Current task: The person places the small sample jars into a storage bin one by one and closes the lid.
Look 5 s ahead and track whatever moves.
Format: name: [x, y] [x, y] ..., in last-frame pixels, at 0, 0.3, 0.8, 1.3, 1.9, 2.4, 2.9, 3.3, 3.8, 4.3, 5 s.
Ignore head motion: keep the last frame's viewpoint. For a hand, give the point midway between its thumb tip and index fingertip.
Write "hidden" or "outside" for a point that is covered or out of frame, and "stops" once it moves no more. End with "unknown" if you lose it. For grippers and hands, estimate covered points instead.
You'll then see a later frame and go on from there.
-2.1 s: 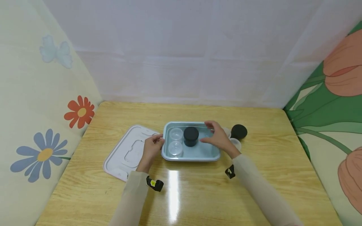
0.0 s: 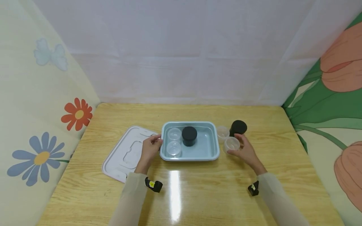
clear plastic sample cup: [232, 145] [232, 145] [235, 142] [236, 134] [226, 131] [216, 133] [208, 137] [203, 141] [197, 145] [194, 147] [190, 147]
right hand: [225, 143] [225, 143] [227, 140] [229, 133] [218, 130] [209, 132] [199, 136] [195, 139] [188, 145] [186, 148] [183, 147]

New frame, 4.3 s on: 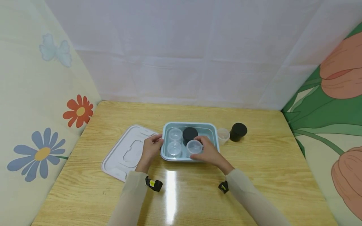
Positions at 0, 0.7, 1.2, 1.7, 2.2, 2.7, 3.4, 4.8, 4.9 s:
right hand: [186, 148] [183, 147] [183, 149] [184, 148] [188, 144] [198, 139] [218, 135] [237, 130] [237, 130]

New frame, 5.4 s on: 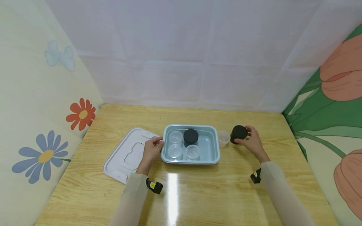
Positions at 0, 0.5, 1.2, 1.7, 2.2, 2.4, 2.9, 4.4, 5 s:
black sample jar: [239, 134] [239, 134] [239, 133] [241, 131] [239, 129] [238, 127] [231, 126] [210, 128] [209, 131]
right hand: [234, 132] [234, 132] [236, 131] [237, 128] [235, 125] [233, 125] [227, 123] [205, 125] [204, 128]

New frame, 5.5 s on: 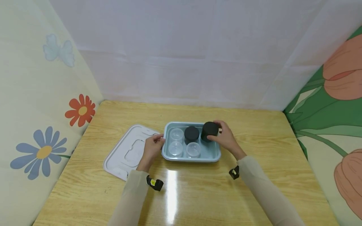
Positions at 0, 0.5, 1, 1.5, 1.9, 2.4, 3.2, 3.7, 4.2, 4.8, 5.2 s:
clear plastic sample cup: [225, 136] [225, 136] [225, 136] [225, 136] [225, 136] [225, 136] [225, 136] [228, 133] [230, 131] [225, 131] [219, 136]
right hand: [205, 128] [204, 131] [206, 130] [216, 128] [220, 130] [219, 133] [217, 134] [221, 131] [222, 129] [217, 130] [211, 134]

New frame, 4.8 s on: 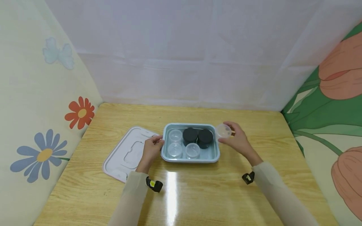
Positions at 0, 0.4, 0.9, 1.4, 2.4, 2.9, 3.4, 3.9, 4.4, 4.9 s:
clear plastic sample cup: [223, 132] [217, 137] [212, 142] [210, 147] [206, 151] stops
left hand: [157, 139] [157, 138] [157, 138] [157, 139] [157, 139] [156, 138] [146, 139] [132, 137] [122, 132] [119, 124]
right hand: [215, 131] [210, 135] [204, 140] [202, 146] [202, 147] [201, 147] [197, 148] [185, 157] [168, 171] [152, 185]

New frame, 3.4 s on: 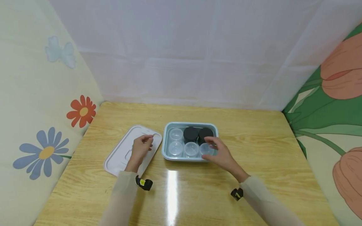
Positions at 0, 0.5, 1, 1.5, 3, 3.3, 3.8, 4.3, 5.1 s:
white storage bin lid: [132, 153] [132, 153] [132, 153] [132, 153] [133, 153] [133, 153] [132, 152] [133, 147] [153, 139]
left hand: [147, 137] [133, 135] [123, 130] [120, 123] [127, 122] [124, 123] [115, 122] [112, 118] [121, 116]
right hand: [197, 148] [186, 156] [169, 170] [153, 183] [133, 183] [136, 183] [143, 177] [151, 168] [177, 152]

